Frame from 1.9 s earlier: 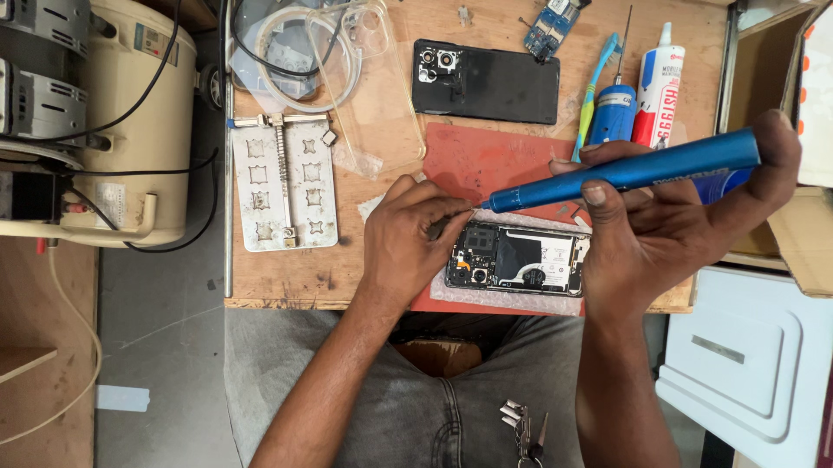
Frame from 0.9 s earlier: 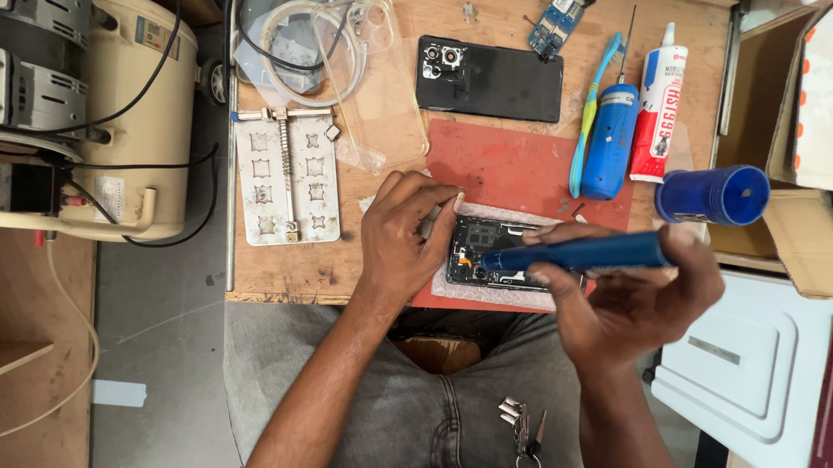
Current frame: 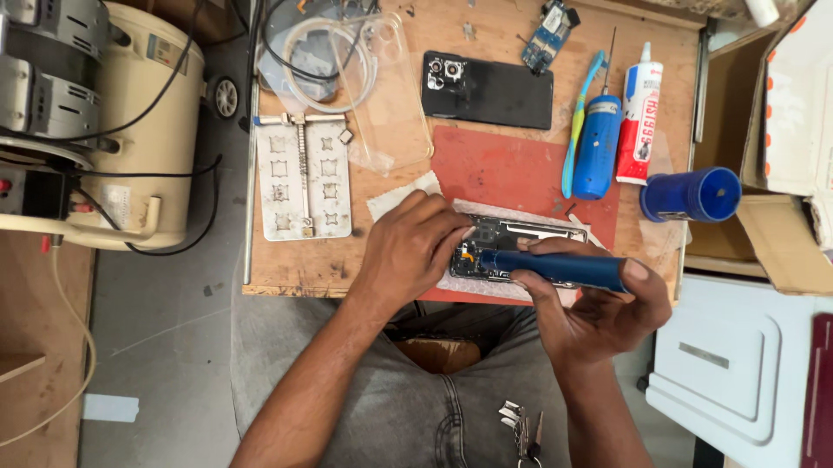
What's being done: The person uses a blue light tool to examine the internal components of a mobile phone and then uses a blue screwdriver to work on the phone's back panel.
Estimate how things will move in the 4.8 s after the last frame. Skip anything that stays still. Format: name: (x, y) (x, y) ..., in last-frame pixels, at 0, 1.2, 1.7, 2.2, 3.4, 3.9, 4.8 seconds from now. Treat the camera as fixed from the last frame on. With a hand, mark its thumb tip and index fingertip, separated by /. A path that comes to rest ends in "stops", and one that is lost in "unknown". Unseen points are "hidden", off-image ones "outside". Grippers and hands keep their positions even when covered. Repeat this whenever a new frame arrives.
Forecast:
blue pen-shaped screwdriver: (553, 266) (606, 245) (607, 245) (610, 244) (582, 257) (581, 254) (634, 195)
left hand: (467, 233)/(463, 225) (473, 254)/(470, 242) (477, 258)/(470, 247) (481, 273)/(475, 242) (450, 225)/(455, 213) (468, 262)/(461, 199) (457, 286)/(465, 210)
right hand: (514, 271)/(620, 264) (586, 239)/(745, 234) (575, 239)/(725, 230) (585, 241)/(736, 235) (543, 259)/(654, 250) (538, 256)/(652, 245) (610, 202)/(759, 203)

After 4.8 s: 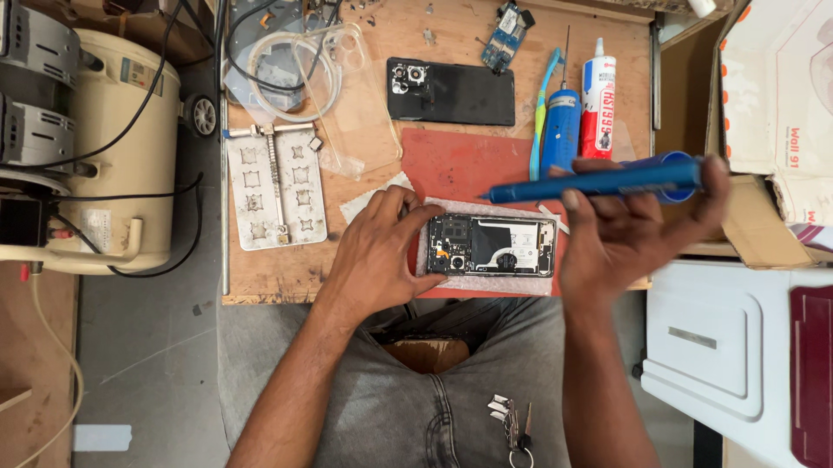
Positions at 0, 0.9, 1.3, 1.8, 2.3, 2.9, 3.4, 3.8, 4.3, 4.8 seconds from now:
blue pen-shaped screwdriver: (592, 183) (554, 185) (546, 198) (541, 209) (532, 236) (494, 247) (492, 251) (488, 259) (579, 176) (556, 159)
left hand: (437, 285)/(438, 211) (434, 228)/(427, 201) (438, 232)/(431, 224) (443, 243)/(433, 223) (438, 296)/(439, 201) (435, 288)/(434, 207) (434, 288)/(432, 209) (435, 287)/(433, 209) (437, 288)/(436, 211) (430, 231)/(420, 197)
right hand: (573, 192)/(703, 181) (547, 187)/(665, 163) (529, 198)/(645, 175) (526, 210)/(641, 190) (515, 245)/(608, 212) (478, 261)/(547, 234) (470, 264)/(538, 242) (467, 270)/(532, 251) (569, 179)/(684, 174) (546, 168)/(657, 143)

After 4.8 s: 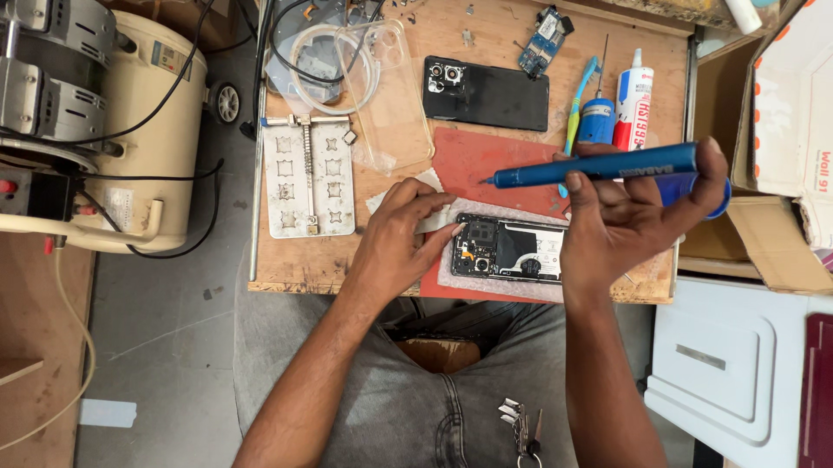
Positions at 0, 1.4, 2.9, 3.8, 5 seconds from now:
blue pen-shaped screwdriver: (594, 168) (566, 198) (551, 283) (585, 257) (587, 205)
left hand: (459, 230)/(451, 196) (455, 233)/(450, 220) (455, 288)/(463, 211) (455, 287)/(463, 211) (451, 227)/(452, 213)
right hand: (582, 176)/(700, 159) (547, 202)/(671, 177) (526, 287)/(610, 281) (558, 259)/(676, 257) (570, 201)/(712, 195)

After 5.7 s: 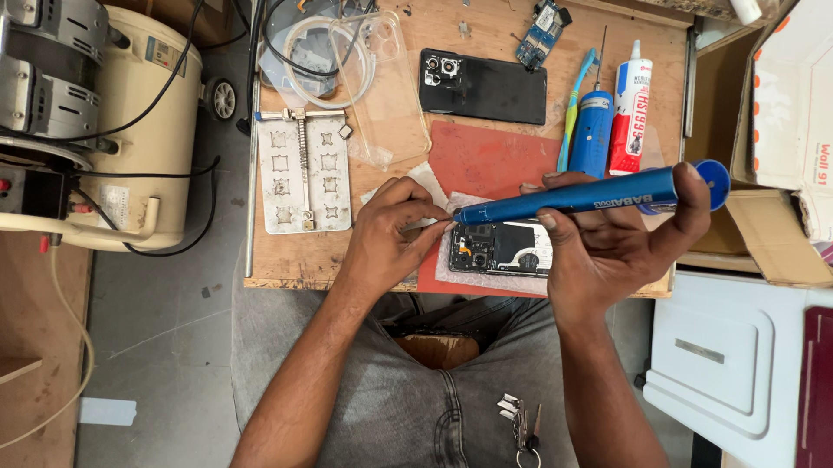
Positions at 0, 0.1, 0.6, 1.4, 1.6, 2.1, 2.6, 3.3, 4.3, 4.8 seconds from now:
blue pen-shaped screwdriver: (568, 200) (565, 199) (559, 201) (549, 243) (542, 246) (519, 286) (517, 286) (595, 118) (583, 194) (581, 195)
left hand: (448, 229)/(444, 214) (447, 229)/(443, 215) (443, 232)/(444, 220) (454, 286)/(475, 182) (455, 281)/(474, 186) (456, 280)/(467, 196) (455, 281)/(466, 197) (454, 283)/(468, 199) (450, 230)/(450, 213) (451, 230)/(450, 216)
right hand: (545, 200)/(678, 183) (544, 201)/(672, 182) (538, 207)/(662, 182) (529, 251)/(626, 219) (522, 256)/(613, 225) (488, 292)/(557, 290) (487, 297)/(554, 289) (579, 122)/(695, 102) (589, 186)/(694, 160) (584, 192)/(697, 164)

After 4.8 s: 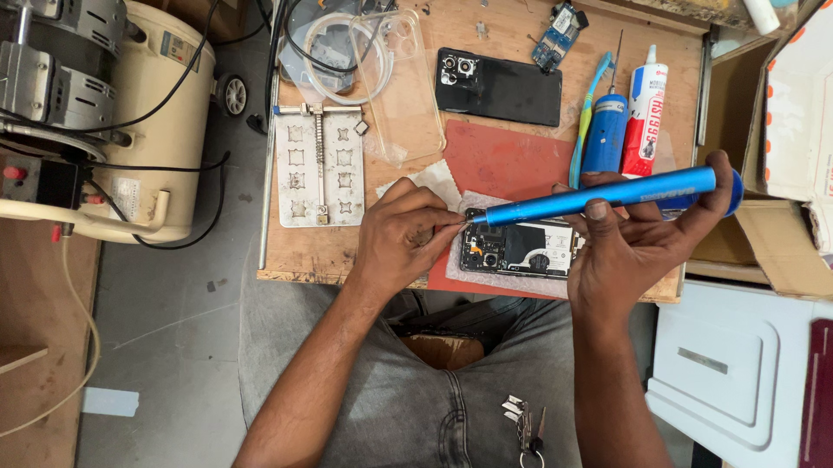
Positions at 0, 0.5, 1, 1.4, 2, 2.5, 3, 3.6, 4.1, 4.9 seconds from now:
blue pen-shaped screwdriver: (595, 199) (600, 201) (593, 218) (559, 240) (557, 235) (557, 236) (711, 228) (625, 228) (619, 228) (606, 222)
left hand: (462, 230)/(461, 217) (461, 227)/(457, 215) (453, 218)/(453, 206) (450, 217)/(453, 203) (455, 219)/(449, 208) (449, 215)/(452, 202) (450, 221)/(447, 209) (484, 238)/(476, 226) (479, 239)/(472, 227) (475, 237)/(468, 228)
right hand: (598, 195)/(713, 170) (590, 197)/(730, 171) (573, 220)/(692, 190) (536, 245)/(632, 225) (528, 243)/(622, 215) (528, 246)/(622, 221) (705, 219)/outside (610, 224)/(753, 219) (602, 221)/(747, 214) (591, 214)/(728, 200)

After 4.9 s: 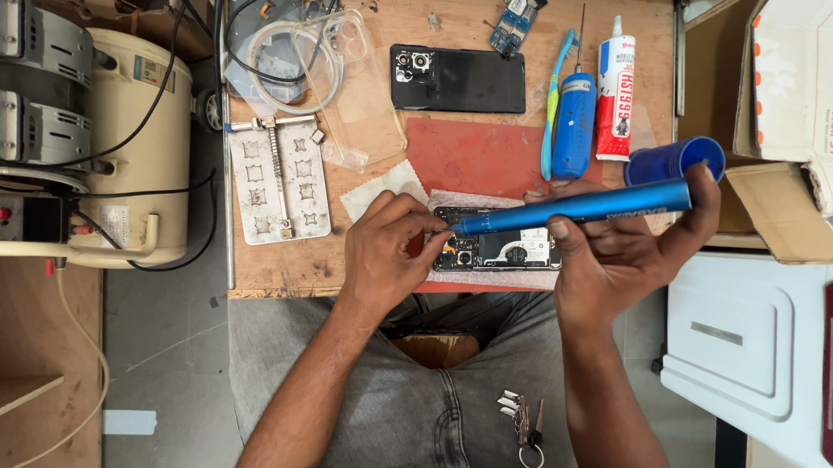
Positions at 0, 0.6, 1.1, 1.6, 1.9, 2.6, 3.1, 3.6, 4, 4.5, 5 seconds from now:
blue pen-shaped screwdriver: (571, 209) (603, 179) (583, 182) (551, 190) (547, 190) (679, 149) (527, 124) (535, 120) (549, 116) (599, 111) (599, 111)
opened phone with exposed internals: (498, 241) (498, 241) (498, 241) (498, 241) (498, 241) (501, 237) (504, 227) (505, 225) (499, 231) (496, 236) (491, 262)
black phone back panel: (457, 79) (457, 79) (457, 79) (457, 79) (457, 79) (457, 79) (457, 79) (457, 79) (457, 79) (451, 78) (436, 139)
blue and green toothbrush: (552, 103) (552, 103) (552, 103) (552, 103) (552, 103) (552, 103) (552, 103) (545, 76) (545, 67) (550, 91) (556, 120)
blue rotary tool with thin metal bit: (573, 124) (573, 124) (573, 124) (573, 124) (573, 124) (573, 124) (573, 124) (575, 78) (574, 70) (582, 99) (591, 136)
red and white glue tube: (614, 95) (614, 95) (614, 95) (614, 95) (614, 95) (614, 95) (614, 95) (606, 74) (606, 77) (604, 98) (604, 98)
left hand: (449, 235)/(441, 226) (472, 263)/(466, 226) (473, 261)/(467, 226) (465, 291)/(466, 228) (461, 282)/(465, 229) (461, 275)/(455, 198) (464, 270)/(455, 198) (457, 268)/(450, 206) (457, 280)/(446, 202) (458, 285)/(446, 202) (465, 286)/(428, 200)
right hand: (556, 202)/(694, 175) (584, 181)/(715, 147) (559, 184)/(675, 151) (524, 196)/(610, 156) (519, 201)/(599, 161) (629, 155)/(724, 91) (517, 148)/(521, 84) (529, 139)/(530, 90) (540, 132)/(542, 89) (476, 119)/(465, 31) (469, 174)/(480, 179)

